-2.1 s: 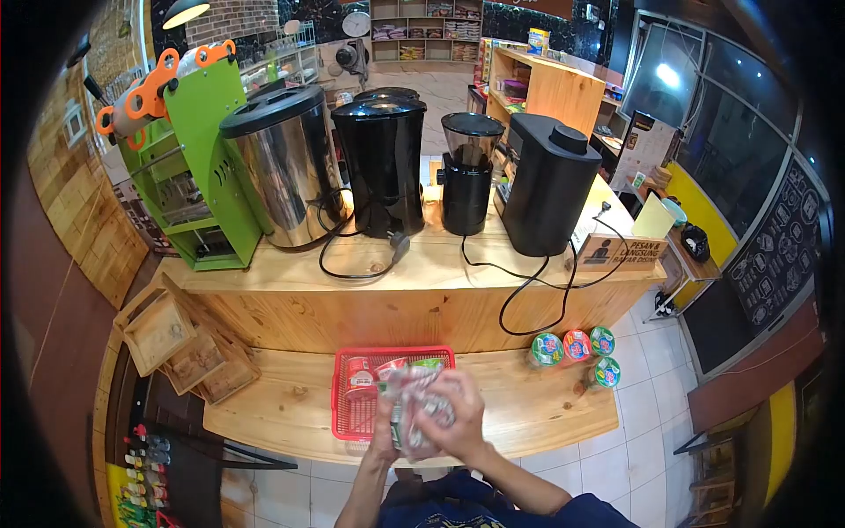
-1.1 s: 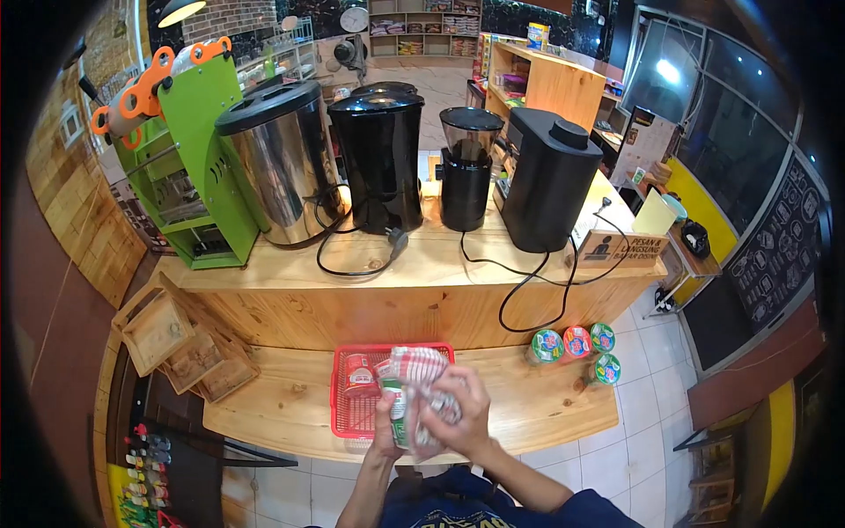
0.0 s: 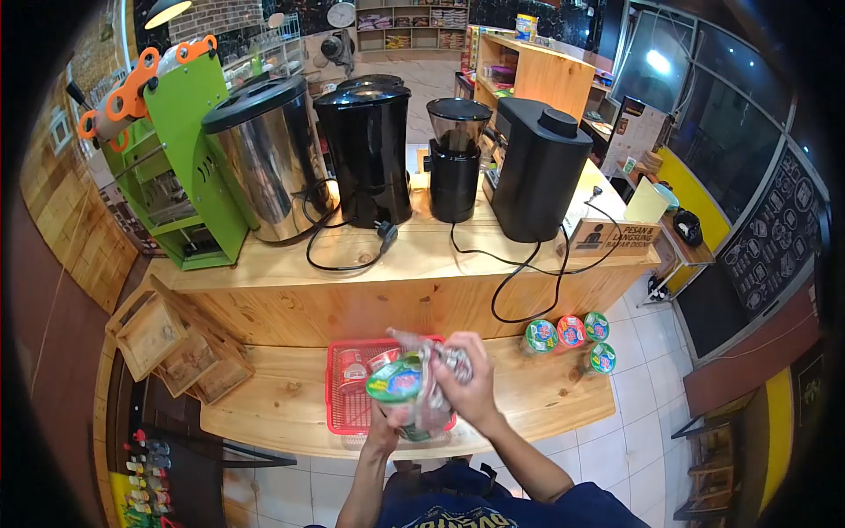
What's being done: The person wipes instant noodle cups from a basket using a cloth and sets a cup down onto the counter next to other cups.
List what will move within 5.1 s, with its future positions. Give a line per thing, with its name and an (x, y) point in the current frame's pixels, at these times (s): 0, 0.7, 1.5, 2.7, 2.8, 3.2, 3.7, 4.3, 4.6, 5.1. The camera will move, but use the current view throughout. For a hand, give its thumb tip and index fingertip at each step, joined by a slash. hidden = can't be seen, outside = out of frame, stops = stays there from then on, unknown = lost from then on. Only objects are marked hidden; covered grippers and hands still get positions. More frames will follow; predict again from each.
red and white checked cloth: (437, 376) (422, 391) (417, 395) (439, 399) (412, 410) (444, 406) (449, 401) (408, 413) (441, 404) (441, 405)
green instant noodle cup: (399, 389) (405, 399) (397, 400) (413, 415) (410, 421) (421, 416) (427, 412) (441, 391) (418, 409) (420, 407)
left hand: (408, 414)/(400, 371) (436, 417)/(406, 370) (431, 422)/(396, 375) (440, 432)/(406, 387) (433, 440)/(411, 397) (448, 433)/(414, 385) (453, 429)/(421, 383) (422, 430)/(406, 394) (444, 431)/(412, 384) (443, 426)/(419, 381)
right hand: (434, 368)/(444, 349) (417, 390)/(422, 370) (411, 394)/(417, 373) (429, 394)/(433, 374) (412, 424)/(411, 401) (434, 401)/(440, 380) (442, 395)/(448, 376) (409, 432)/(411, 410) (432, 400)/(435, 382) (439, 402)/(443, 382)

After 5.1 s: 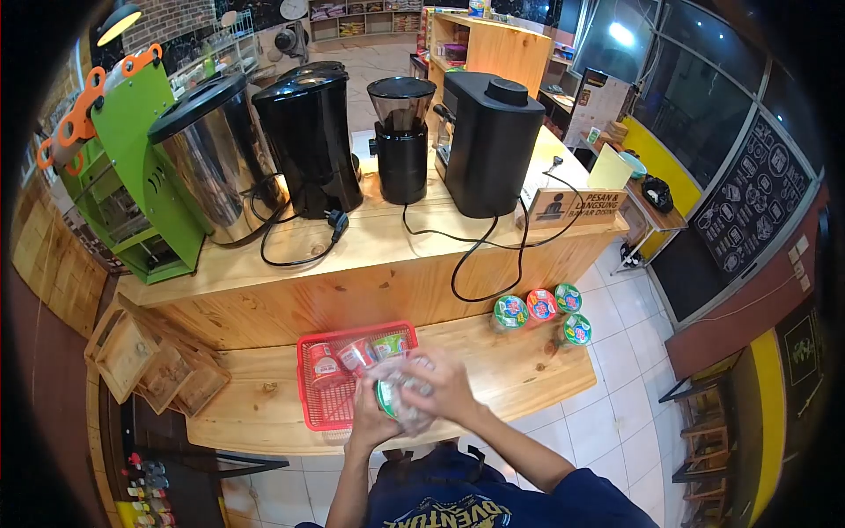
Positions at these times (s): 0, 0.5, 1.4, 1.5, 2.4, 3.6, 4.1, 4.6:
red and white checked cloth: (408, 393) (457, 365) (471, 378) stops
green instant noodle cup: (388, 397) (387, 377) (439, 364) (455, 357) (537, 358) (547, 339) stops
left hand: (415, 414)/(383, 370) (411, 403)/(363, 355) (438, 398)/(428, 332) (453, 395)/(442, 328) (515, 365)/(521, 331) (484, 338)/(473, 318) (473, 336)/(462, 314) (445, 338)/(434, 315)
right hand: (405, 391)/(406, 370) (456, 355)/(463, 344) (468, 376)/(465, 329) (474, 384)/(467, 327) (518, 384)/(548, 343) (529, 349)/(562, 338) (531, 350)/(562, 339) (526, 362)/(547, 360)

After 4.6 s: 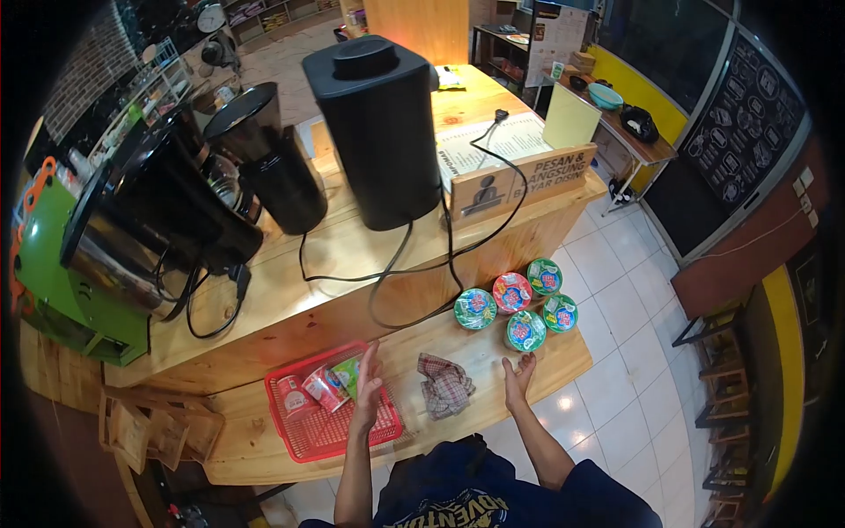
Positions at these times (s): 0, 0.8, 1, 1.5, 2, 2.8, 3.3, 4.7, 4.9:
red and white checked cloth: (445, 385) (445, 385) (445, 385) (445, 385) (445, 385) (436, 385) (364, 380) (293, 436) (283, 439)
red instant noodle cup: (293, 397) (293, 397) (293, 397) (293, 397) (297, 397) (281, 420) (289, 415) (293, 440) (289, 439)
left hand: (379, 379)/(373, 343) (280, 437)/(270, 403) (263, 449)/(253, 420) (300, 405)/(269, 392) (324, 403)/(278, 388) (261, 431)/(269, 407) (267, 422)/(276, 399) (267, 431)/(278, 405) (255, 432)/(278, 399)
right hand: (503, 359)/(530, 350) (387, 371)/(392, 350) (351, 383)/(356, 360) (368, 390)/(375, 366) (412, 386)/(422, 362) (437, 405)/(435, 378) (375, 400)/(365, 370) (301, 451)/(285, 423) (294, 462)/(281, 436)

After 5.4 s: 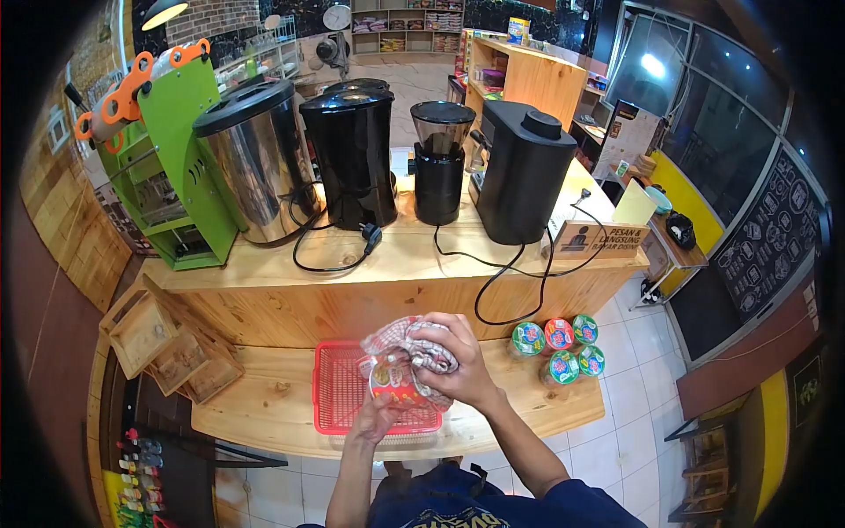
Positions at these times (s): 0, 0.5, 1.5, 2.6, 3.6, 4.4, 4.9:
red and white checked cloth: (415, 351) (402, 372) (413, 344) (396, 353) (387, 354) (366, 392) (366, 398)
red instant noodle cup: (397, 380) (422, 416) (396, 380) (392, 386) (380, 383) (369, 371) (365, 371)
left hand: (386, 394)/(394, 366) (390, 390)/(422, 376) (378, 376)/(395, 352) (370, 383)/(392, 362) (360, 375)/(385, 356) (349, 373)/(384, 364) (341, 374)/(381, 365)
right hand: (419, 369)/(416, 334) (418, 384)/(397, 354) (411, 360)/(410, 322) (400, 370)/(399, 336) (392, 381)/(392, 346) (382, 421)/(371, 393) (382, 425)/(370, 401)

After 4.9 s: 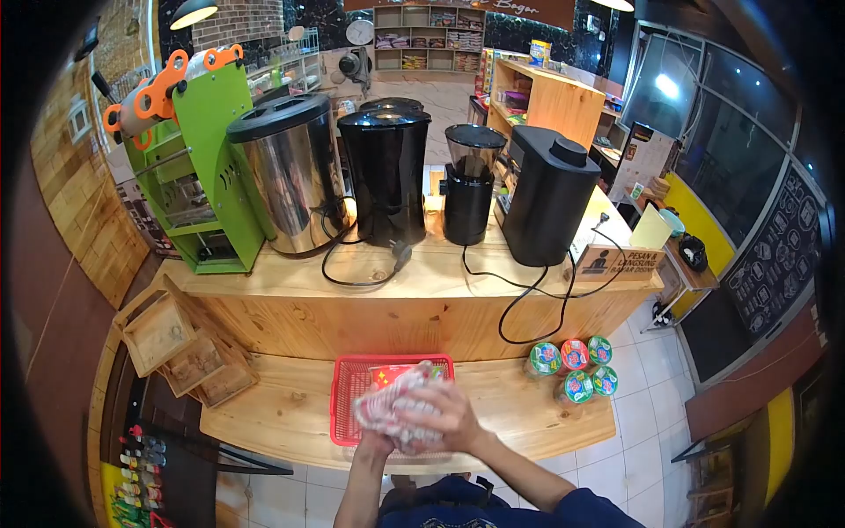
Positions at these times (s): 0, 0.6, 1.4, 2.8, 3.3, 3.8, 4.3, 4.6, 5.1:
red and white checked cloth: (400, 409) (419, 384) (403, 410) (417, 365) (418, 370) (421, 367) (410, 369) (392, 409) (390, 413)
red instant noodle cup: (391, 384) (403, 416) (391, 382) (405, 407) (404, 413) (405, 411) (399, 411) (390, 379) (389, 377)
left hand: (367, 387)/(406, 379) (374, 388)/(410, 377) (359, 386)/(400, 376) (370, 374)/(406, 364) (374, 378)/(412, 369) (370, 379)/(413, 368) (362, 375)/(410, 362) (353, 371)/(398, 365) (349, 373)/(381, 356)
right hand: (409, 437)/(401, 413) (420, 409)/(421, 375) (414, 443)/(409, 415) (417, 395)/(413, 361) (421, 400)/(419, 367) (424, 390)/(428, 357) (416, 397)/(413, 364) (404, 438)/(395, 411) (399, 444)/(390, 419)

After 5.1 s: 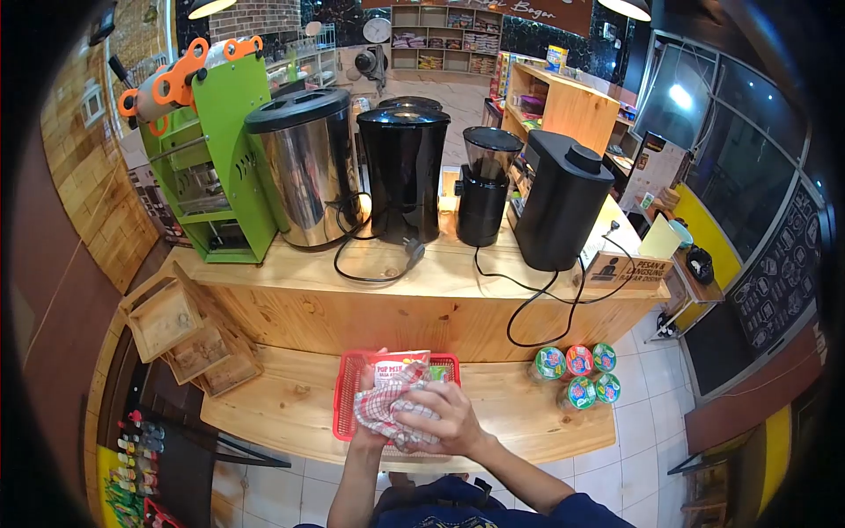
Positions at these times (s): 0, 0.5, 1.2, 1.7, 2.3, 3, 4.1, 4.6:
red and white checked cloth: (397, 409) (404, 403) (410, 385) (419, 372) (403, 410) (418, 392) (430, 383) (426, 375)
red instant noodle cup: (397, 374) (396, 374) (405, 417) (406, 409) (392, 375) (391, 413) (407, 416) (407, 413)
left hand: (358, 367)/(391, 352) (367, 371)/(405, 364) (383, 376)/(396, 355) (377, 371)/(411, 363) (351, 369)/(407, 364) (357, 371)/(408, 363) (375, 375)/(412, 366) (377, 379)/(415, 373)
right hand: (405, 440)/(398, 415) (410, 437)/(407, 413) (413, 419)/(414, 388) (422, 399)/(426, 371) (409, 440)/(413, 415) (418, 418)/(424, 391) (431, 416)/(438, 386) (427, 407)/(433, 378)

